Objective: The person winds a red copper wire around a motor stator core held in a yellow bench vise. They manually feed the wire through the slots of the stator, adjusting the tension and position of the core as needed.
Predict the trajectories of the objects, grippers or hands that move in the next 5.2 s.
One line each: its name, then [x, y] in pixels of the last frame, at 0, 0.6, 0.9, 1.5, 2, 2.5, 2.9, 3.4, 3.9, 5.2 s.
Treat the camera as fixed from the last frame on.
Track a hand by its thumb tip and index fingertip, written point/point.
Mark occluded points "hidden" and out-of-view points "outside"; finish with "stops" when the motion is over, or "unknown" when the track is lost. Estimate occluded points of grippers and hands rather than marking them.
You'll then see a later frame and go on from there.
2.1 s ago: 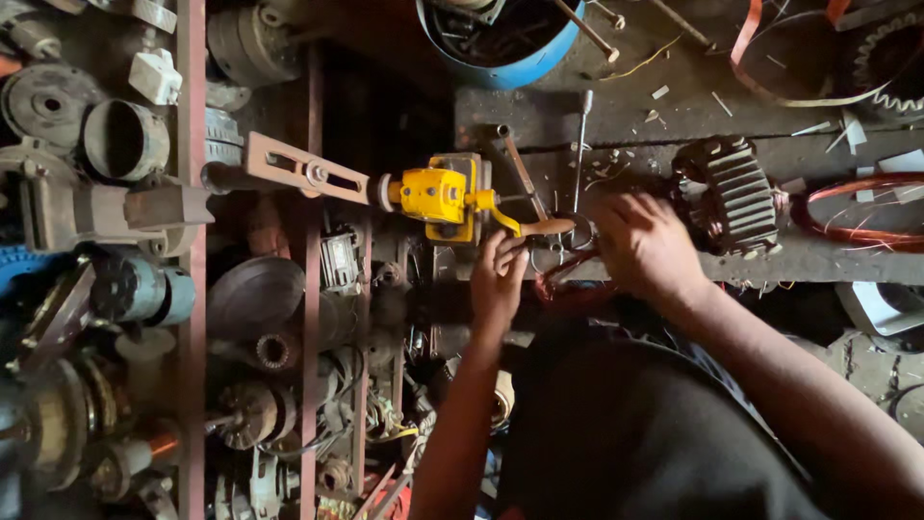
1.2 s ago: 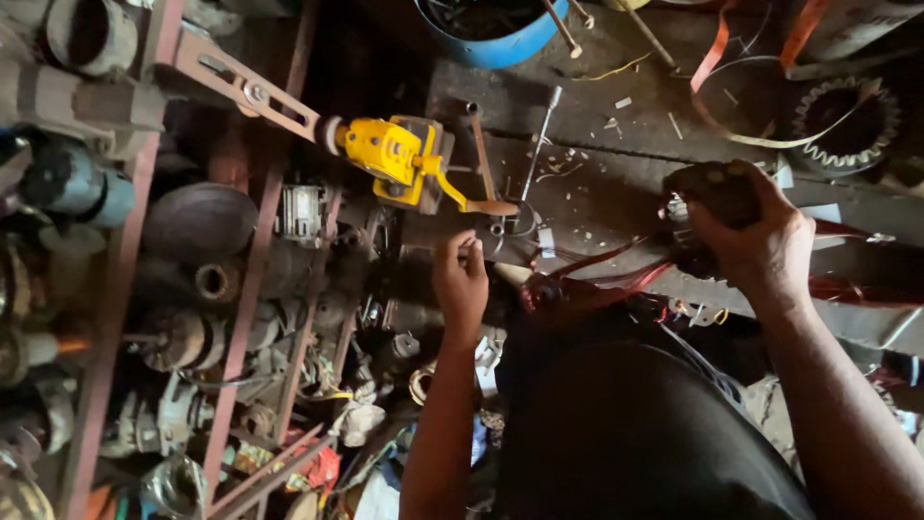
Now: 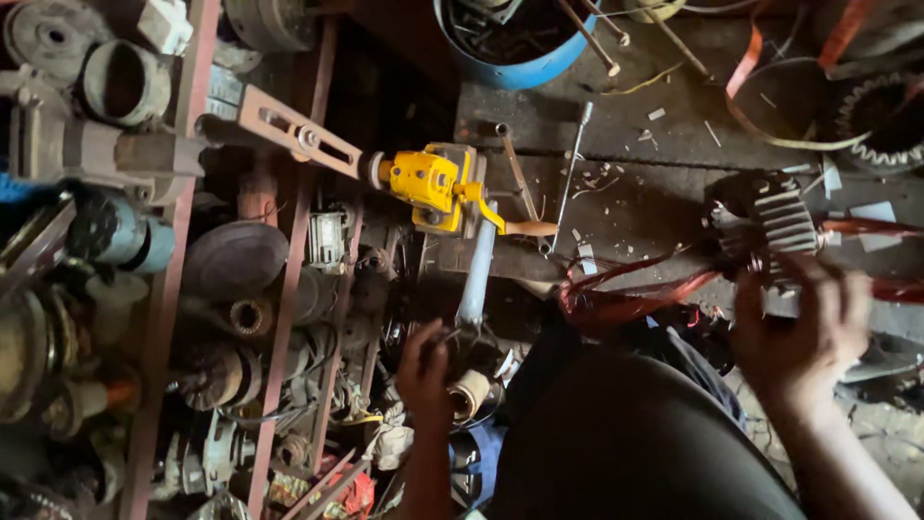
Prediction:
ribbed metal stator core with copper windings: [765, 228] [765, 228] [765, 228] [790, 242] [803, 244] [800, 245] [806, 243] [806, 241] [833, 245] [859, 252]
large metal scissors: [472, 296] [845, 258] outside outside outside stops
long bundle of red copper wire coils: [881, 260] [881, 260] [881, 260] [881, 260] [902, 278] [891, 291] [890, 299] outside outside outside
left hand: [442, 347]/[435, 325] [683, 444]/[678, 436] [893, 389]/[897, 330] [838, 301]/[861, 176] [856, 306]/[873, 179] [845, 301]/[871, 178] [853, 302]/[873, 176] [844, 298]/[862, 174] [896, 271]/[892, 170] outside
right hand: [748, 277]/[777, 255] [706, 393]/[725, 299] outside outside outside outside outside outside outside outside

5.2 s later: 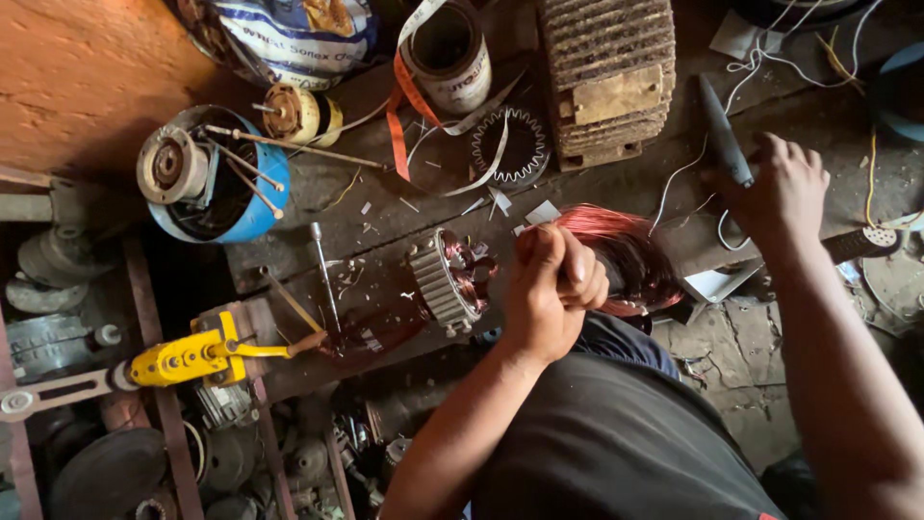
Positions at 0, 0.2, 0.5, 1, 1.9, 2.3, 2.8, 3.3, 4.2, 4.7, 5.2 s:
large metal scissors: [732, 159] [731, 153] [825, 188] hidden hidden [878, 276] [815, 356] [775, 142] [679, 223] hidden hidden
long bundle of red copper wire coils: [614, 257] [608, 256] [578, 273] [734, 280] [719, 221] [679, 202] stops
small white insulation paper strip: [520, 231] [520, 231] [520, 231] [520, 231] [520, 231] [520, 231] [520, 231] [510, 239] [491, 257] [476, 272] [470, 286]
left hand: [543, 232]/[573, 274] [547, 244]/[577, 289] [552, 325]/[577, 352] [830, 462]/[764, 443] [718, 352]/[712, 352] [650, 302]/[640, 300] [617, 275]/[634, 268] [541, 209]/[539, 214] [472, 269]/[459, 239] [442, 285]/[427, 266] [423, 285]/[415, 277]
right hand: [716, 176]/[754, 147] [711, 174]/[746, 142] [753, 209]/[764, 192] [707, 273]/[718, 252] [839, 298]/[860, 286] [839, 287]/[861, 274] [822, 290]/[841, 279] [766, 150]/[789, 132] [493, 262]/[488, 246] [457, 289]/[451, 262] [453, 288]/[444, 273]

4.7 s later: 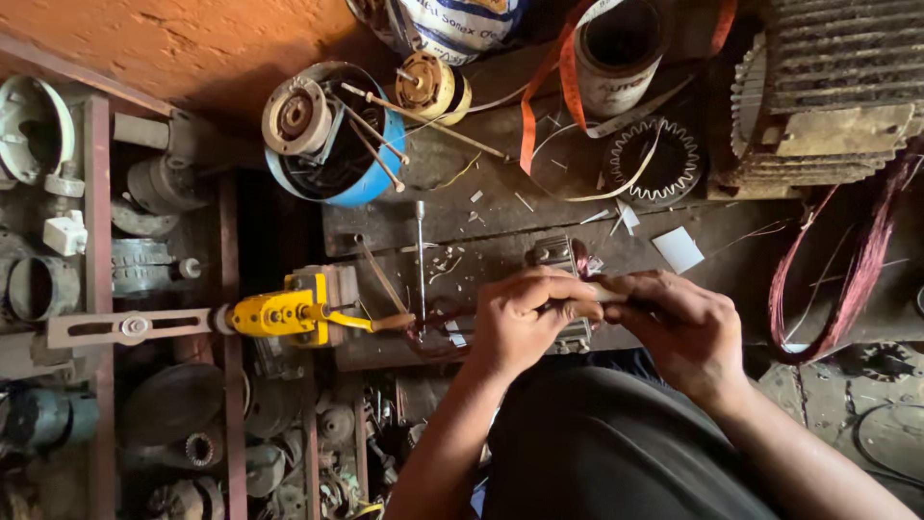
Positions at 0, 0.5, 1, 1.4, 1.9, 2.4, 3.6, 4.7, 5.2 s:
ribbed metal stator core with copper windings: [560, 282] [560, 282] [560, 282] [558, 292] [542, 304] [541, 306] [545, 299] [557, 297] [564, 296]
small loop of red copper wire: [440, 332] [440, 332] [440, 332] [440, 332] [440, 332] [440, 332] [440, 332] [440, 332] [464, 331]
small white insulation paper strip: [601, 293] [584, 303] [599, 302] [589, 275] [585, 269] [582, 261] [581, 270] [602, 267] [603, 269]
left hand: [594, 308]/[587, 285] [562, 300]/[566, 292] [576, 304]/[576, 293] [528, 286]/[524, 276] [523, 278]/[517, 264] [522, 277]/[518, 267] [531, 276]/[525, 271] [535, 291]/[531, 275] [538, 340]/[535, 316]
right hand: [611, 316]/[612, 286] [597, 312]/[595, 294] [614, 310]/[610, 293] [599, 275]/[598, 264] [600, 286]/[592, 275] [595, 280]/[586, 271] [595, 279]/[588, 266] [612, 271]/[611, 256] [620, 317]/[589, 287]

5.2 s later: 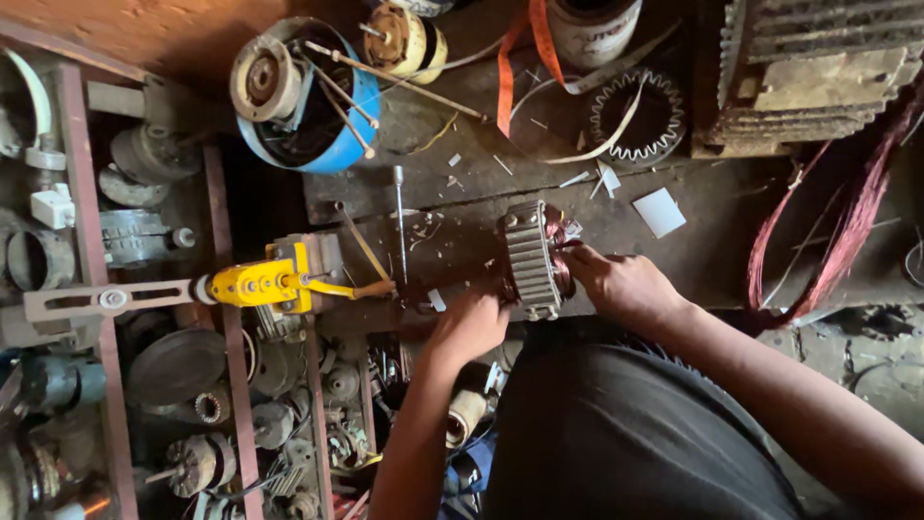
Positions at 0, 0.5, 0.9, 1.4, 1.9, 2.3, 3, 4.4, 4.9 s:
long bundle of red copper wire coils: [823, 217] [823, 217] [823, 217] [823, 217] [776, 264] [760, 259] [742, 256] [808, 258] [851, 270]
small loop of red copper wire: [440, 296] [463, 294] [468, 303] [426, 297] stops
left hand: [509, 305]/[508, 280] [441, 322]/[425, 319] [465, 324]/[454, 306] [501, 305]/[495, 289] [508, 303]/[501, 286] [502, 300]/[499, 272] [504, 298]/[497, 287] [508, 302]/[503, 291] [509, 303]/[501, 282]
right hand: [589, 281]/[558, 251] [597, 290]/[565, 259] [742, 242]/[741, 225] [808, 225]/outside [824, 203]/[865, 205] [819, 198]/[849, 202] [824, 185]/[854, 194] [897, 191]/outside outside

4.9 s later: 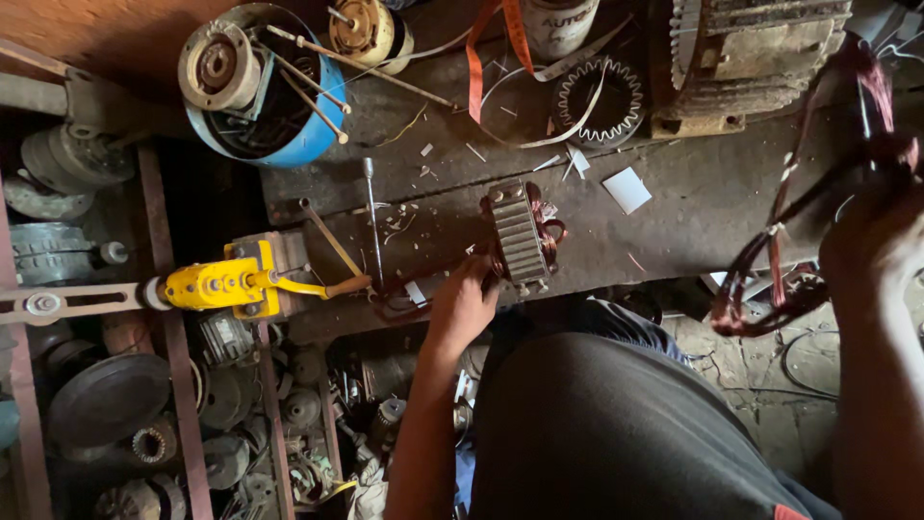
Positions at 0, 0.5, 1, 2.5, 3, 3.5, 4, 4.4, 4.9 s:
long bundle of red copper wire coils: [816, 209] [818, 250] [824, 237] [718, 174] stops
small loop of red copper wire: [414, 290] [416, 290] [416, 289] [416, 281] [416, 277] [440, 291] [410, 291] [411, 284] [419, 301]
left hand: [500, 281]/[490, 261] [498, 280]/[492, 268] [496, 278]/[493, 263] [492, 276]/[493, 243] [495, 272]/[502, 248] [414, 318]/[416, 311] [483, 283]/[477, 261] [506, 255]/[508, 239] [511, 271]/[501, 251]
right hand: [885, 183]/[887, 159] [884, 193]/[901, 182] [845, 210]/[868, 190] [568, 258]/[552, 233] [545, 241]/[533, 224] [552, 249]/[546, 243] [546, 239]/[537, 226] [546, 235]/[541, 226] [531, 286]/[523, 237]

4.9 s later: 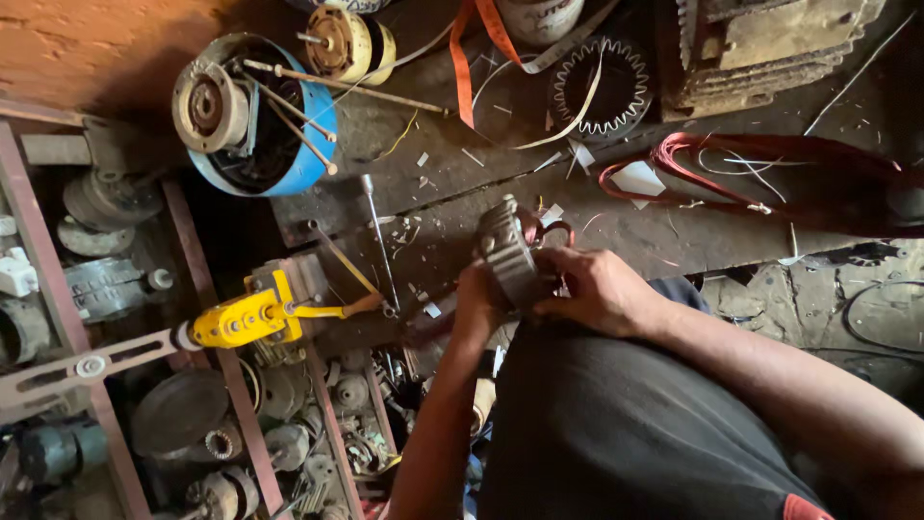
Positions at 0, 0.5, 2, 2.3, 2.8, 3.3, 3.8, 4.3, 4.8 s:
ribbed metal stator core with copper windings: [511, 260] [523, 287] [528, 282] [529, 282] [530, 283] [530, 273] [524, 268] [520, 272] [511, 272]
left hand: [525, 279]/[514, 257] [489, 279]/[511, 264] [514, 288]/[505, 266] [516, 293]/[506, 272] [521, 302]/[497, 277] [521, 289]/[504, 267] [512, 284]/[495, 261] [506, 292]/[477, 264] [496, 292]/[486, 277]
right hand: [540, 314]/[529, 260] [595, 330]/[549, 300] [585, 255]/[572, 238] [562, 262]/[557, 244] [569, 270]/[560, 253] [577, 259]/[579, 244] [561, 254]/[554, 234] [555, 251]/[553, 233] [558, 251]/[547, 240]

